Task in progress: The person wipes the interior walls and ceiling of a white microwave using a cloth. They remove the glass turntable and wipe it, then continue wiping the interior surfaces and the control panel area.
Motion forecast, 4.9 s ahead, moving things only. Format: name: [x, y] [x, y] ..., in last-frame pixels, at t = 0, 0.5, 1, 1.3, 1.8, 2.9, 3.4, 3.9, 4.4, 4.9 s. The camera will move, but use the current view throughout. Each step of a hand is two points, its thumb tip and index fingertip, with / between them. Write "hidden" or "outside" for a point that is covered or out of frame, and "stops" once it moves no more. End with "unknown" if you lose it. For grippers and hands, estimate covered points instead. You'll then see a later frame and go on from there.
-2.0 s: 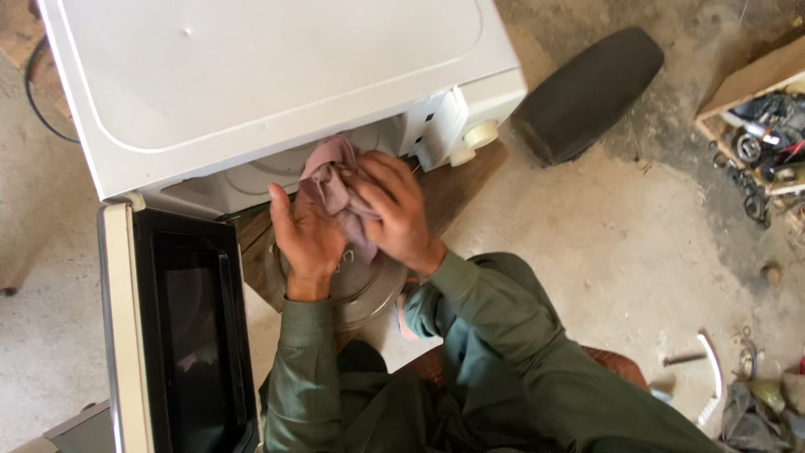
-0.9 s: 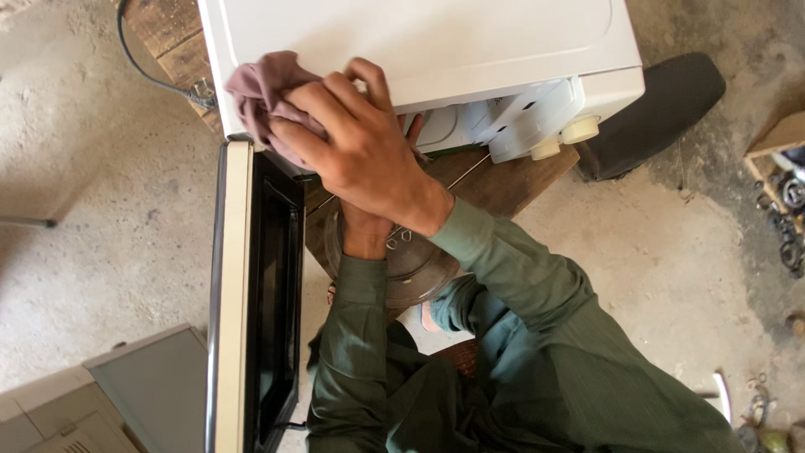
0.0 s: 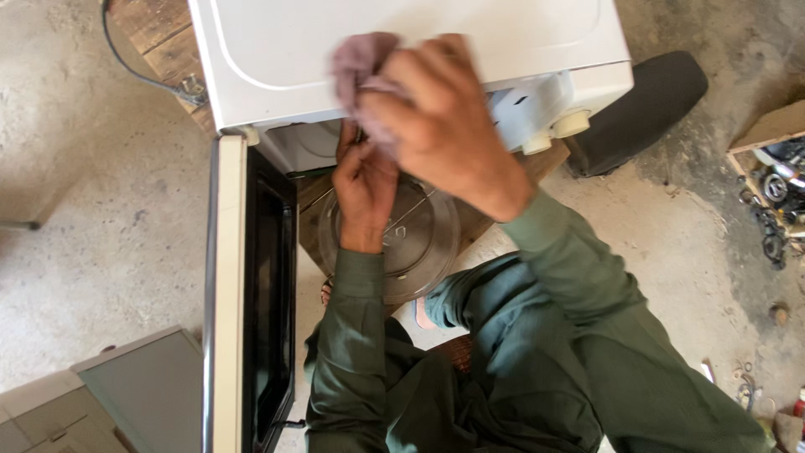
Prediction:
mauve cleaning cloth: [364, 78] [302, 80] [526, 65] [370, 76] [297, 76] [267, 82] [479, 65] [455, 67] [417, 146] [400, 122]
left hand: [370, 137]/[365, 92] [353, 133]/[362, 104] [371, 137]/[356, 82] [368, 136]/[354, 84] [351, 133]/[356, 98] [342, 139]/[348, 100] [368, 139]/[349, 83] [374, 138]/[358, 84] [393, 153]/[405, 152] [391, 177]/[380, 163]
right hand: [360, 115]/[375, 114] [318, 123]/[327, 113] [520, 99]/[526, 77] [371, 112]/[387, 111] [307, 114]/[314, 101] [277, 120]/[287, 108] [474, 97]/[488, 86] [448, 98]/[464, 92] [425, 158]/[422, 149] [409, 137]/[396, 124]

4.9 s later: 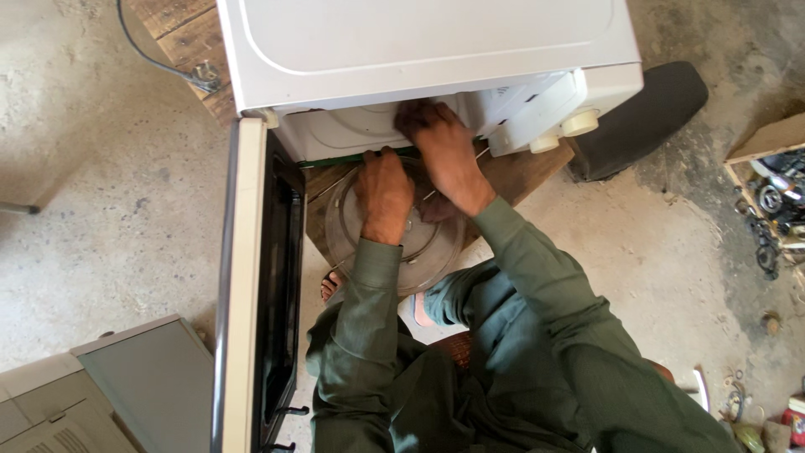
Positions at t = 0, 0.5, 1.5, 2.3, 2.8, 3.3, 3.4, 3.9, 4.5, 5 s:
mauve cleaning cloth: [413, 121] [336, 127] [336, 127] [358, 134] [341, 132] [351, 137] [338, 134] [347, 128] [398, 130] [418, 138]
left hand: [401, 176]/[390, 161] [378, 171]/[373, 167] [394, 173]/[374, 165] [381, 182]/[367, 174] [383, 178]/[371, 160] [386, 180]/[365, 164] [380, 167]/[363, 160] [381, 175]/[366, 154] [382, 178]/[367, 160] [386, 180]/[368, 161]
right hand: [421, 136]/[408, 123] [326, 116]/[322, 104] [340, 122]/[323, 102] [369, 138]/[342, 104] [333, 119]/[313, 88] [350, 136]/[333, 108] [335, 136]/[318, 110] [325, 99]/[317, 81] [405, 128]/[399, 115] [418, 99]/[420, 84]

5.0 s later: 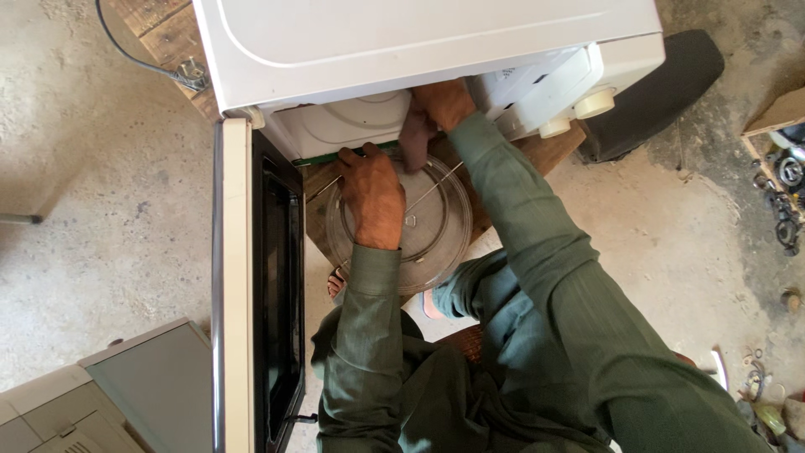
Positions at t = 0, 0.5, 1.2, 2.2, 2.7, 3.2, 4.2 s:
mauve cleaning cloth: [416, 131] [416, 140] [415, 139] [477, 118] [460, 110] [416, 115] [300, 127]
left hand: [384, 178]/[365, 159] [383, 168]/[365, 155] [382, 169]/[367, 159] [471, 83]/[449, 62] [457, 64]/[449, 59] [418, 45]/[410, 38] [335, 84]/[316, 69]
right hand: [415, 90]/[416, 75] [428, 97]/[431, 84] [423, 84]/[419, 63] [637, 101]/[621, 85] [621, 93]/[602, 68] [606, 90]/[586, 73] [603, 90]/[582, 80]

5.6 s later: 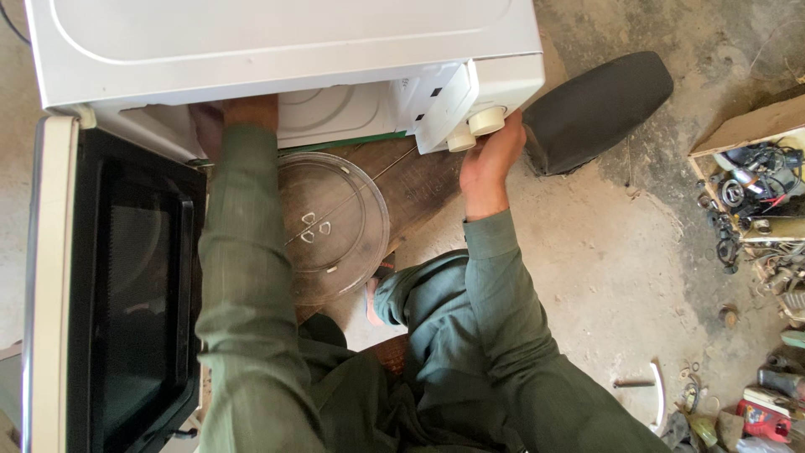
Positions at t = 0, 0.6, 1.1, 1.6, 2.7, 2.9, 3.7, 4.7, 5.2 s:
mauve cleaning cloth: [208, 128] [316, 132] [305, 116] [314, 125] [314, 119] [308, 115] [376, 113] [397, 119] [404, 115]
left hand: [255, 71]/[248, 57] [377, 103]/[373, 85] [368, 76]/[365, 58] [379, 97]/[375, 82] [378, 130]/[385, 116] [382, 107]/[381, 81] [394, 120]/[403, 107] [397, 110]/[399, 89] [401, 111]/[399, 82]
right hand: [516, 105]/[500, 94] [518, 105]/[501, 95] [519, 103]/[501, 94] [517, 103]/[498, 94] [517, 102]/[500, 94] [517, 103]/[499, 95] [516, 103]/[496, 93] [511, 103]/[495, 93] [529, 104]/[513, 79]

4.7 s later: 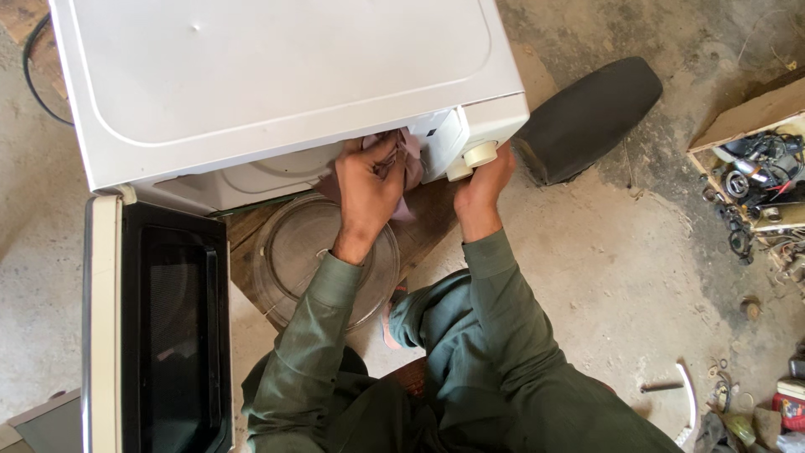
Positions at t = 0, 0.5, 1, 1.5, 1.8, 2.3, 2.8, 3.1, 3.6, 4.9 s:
mauve cleaning cloth: [400, 161] [406, 158] [400, 167] [403, 171] [401, 169] [403, 165] [405, 172] [404, 168] [406, 164] [415, 152]
left hand: [399, 153]/[399, 134] [403, 155]/[399, 130] [399, 166]/[395, 153] [392, 170]/[401, 154] [389, 174]/[396, 138] [389, 170]/[398, 136] [391, 174]/[396, 143] [394, 166]/[397, 137] [432, 188]/[390, 123] [417, 131]/[381, 114]
right hand: [504, 132]/[488, 123] [521, 137]/[503, 113] [435, 139]/[489, 112] [441, 138]/[493, 112] [445, 140]/[496, 114] [443, 138]/[496, 112] [444, 139]/[497, 112] [443, 140]/[495, 113] [452, 143]/[495, 107] [473, 156]/[488, 106]

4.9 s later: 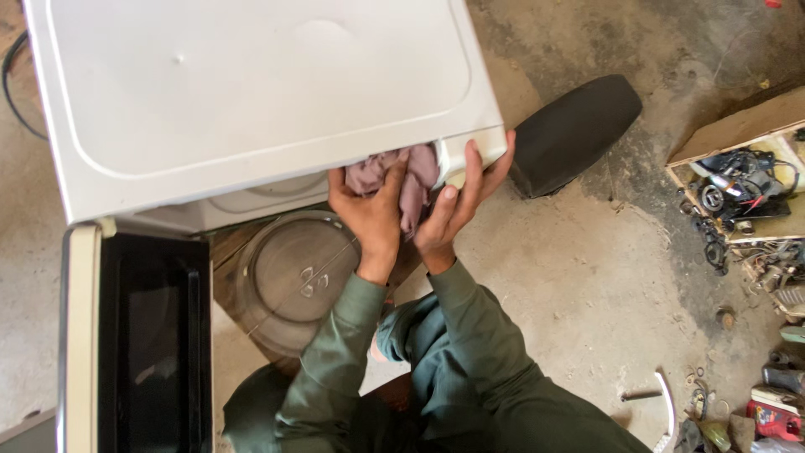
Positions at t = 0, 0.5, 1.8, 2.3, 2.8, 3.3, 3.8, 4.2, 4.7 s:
mauve cleaning cloth: [400, 179] [381, 183] [398, 187] [389, 206] [331, 195] [316, 181] [206, 206] [290, 182] [214, 204]
left hand: [402, 158]/[365, 140] [381, 183]/[363, 159] [386, 214]/[369, 153] [359, 219]/[370, 165] [283, 188]/[331, 179] [312, 238]/[300, 224] [328, 239]/[321, 237] [310, 236]/[283, 211] [325, 242]/[298, 212]
right hand: [459, 190]/[474, 138] [459, 178]/[470, 134] [443, 185]/[466, 140] [431, 190]/[472, 149] [347, 220]/[328, 203] [332, 216]/[300, 182] [214, 226]/[200, 214] [308, 198]/[294, 189] [203, 182]/[210, 173]

